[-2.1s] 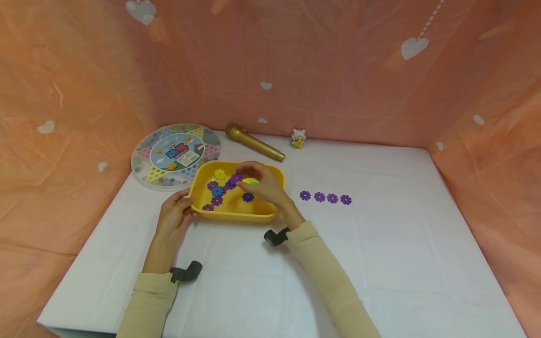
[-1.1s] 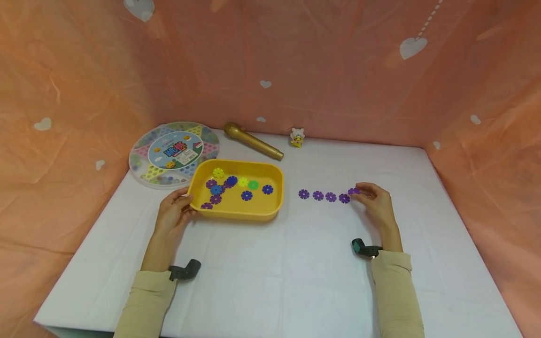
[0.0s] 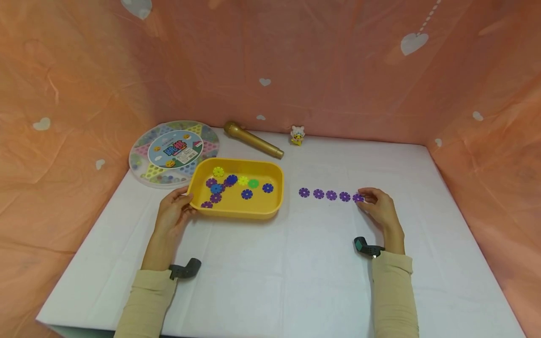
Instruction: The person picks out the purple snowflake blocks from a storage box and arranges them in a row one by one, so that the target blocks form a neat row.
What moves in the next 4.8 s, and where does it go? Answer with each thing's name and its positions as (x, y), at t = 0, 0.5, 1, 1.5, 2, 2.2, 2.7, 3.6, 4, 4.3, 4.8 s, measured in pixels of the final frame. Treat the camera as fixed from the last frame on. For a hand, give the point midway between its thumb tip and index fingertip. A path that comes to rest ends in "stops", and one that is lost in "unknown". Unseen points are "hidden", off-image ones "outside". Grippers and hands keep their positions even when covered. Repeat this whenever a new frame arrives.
purple snowflake block: (216, 197) (216, 197) (216, 197) (216, 197) (215, 199) (219, 199) (221, 199) (222, 199) (224, 198) (229, 182) (311, 177)
right hand: (357, 197) (335, 174) (252, 168) (225, 181) (212, 200) (213, 201) (216, 200) (215, 202) (216, 200) (225, 184) (305, 178)

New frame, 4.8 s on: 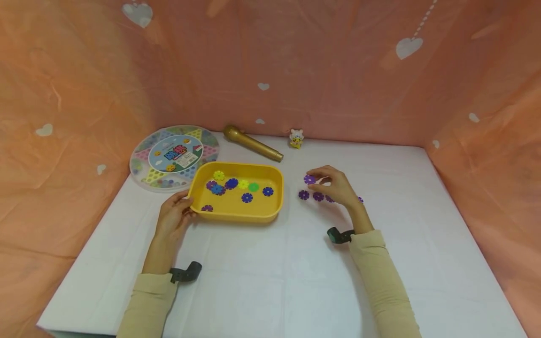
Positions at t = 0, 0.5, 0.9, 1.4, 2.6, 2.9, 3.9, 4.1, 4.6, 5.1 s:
purple snowflake block: (310, 179) (362, 192) (371, 199) stops
right hand: (304, 180) (358, 192) (369, 200) (369, 202) (277, 164) (243, 170) (203, 206) stops

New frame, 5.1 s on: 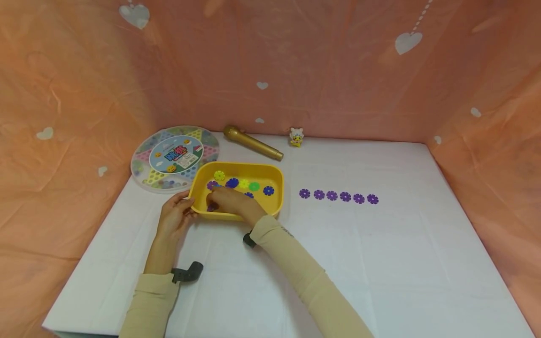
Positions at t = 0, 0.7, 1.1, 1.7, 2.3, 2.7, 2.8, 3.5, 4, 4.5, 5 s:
purple snowflake block: (212, 207) (213, 198) (222, 184) (289, 174) (355, 181) (379, 189) (383, 192) (387, 197) stops
right hand: (205, 209) (206, 200) (216, 188) (284, 177) (351, 182) (375, 190) (380, 193) (384, 199) (383, 200) (381, 195) (336, 166)

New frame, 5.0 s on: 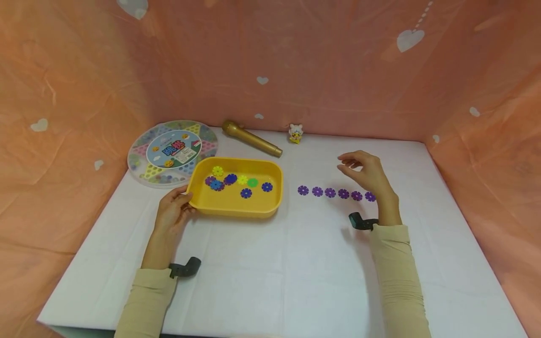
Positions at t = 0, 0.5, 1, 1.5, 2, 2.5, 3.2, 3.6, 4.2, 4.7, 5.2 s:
purple snowflake block: (220, 187) (220, 187) (220, 187) (220, 187) (220, 186) (220, 187) (222, 189) (225, 189) (258, 173) (325, 171) (356, 178)
right hand: (336, 164) (257, 164) (222, 181) (214, 184) (212, 186) (212, 186) (213, 186) (217, 183) (253, 165) (324, 162) (355, 178)

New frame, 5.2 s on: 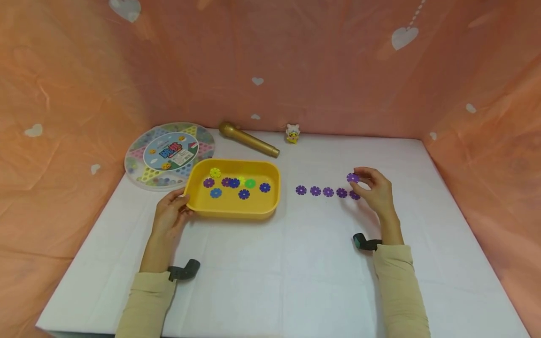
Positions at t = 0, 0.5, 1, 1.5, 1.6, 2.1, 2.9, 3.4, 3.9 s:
purple snowflake block: (353, 177) (395, 186) (396, 196) stops
right hand: (352, 177) (392, 186) (395, 195) (394, 195) (394, 195) (373, 171) (233, 167) (220, 180) (219, 186)

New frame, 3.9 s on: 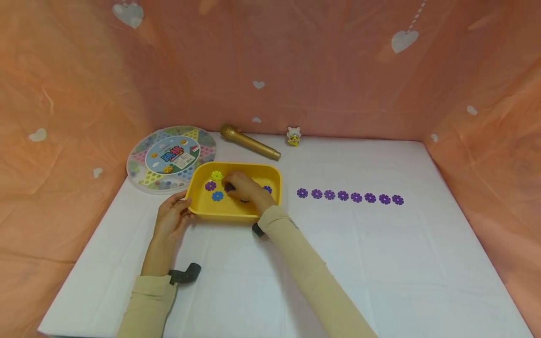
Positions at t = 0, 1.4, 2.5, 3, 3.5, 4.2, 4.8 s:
purple snowflake block: (229, 187) (251, 173) (390, 181) (412, 193) (412, 198) stops
right hand: (221, 189) (245, 174) (385, 181) (408, 191) (408, 195) (410, 197) (400, 173)

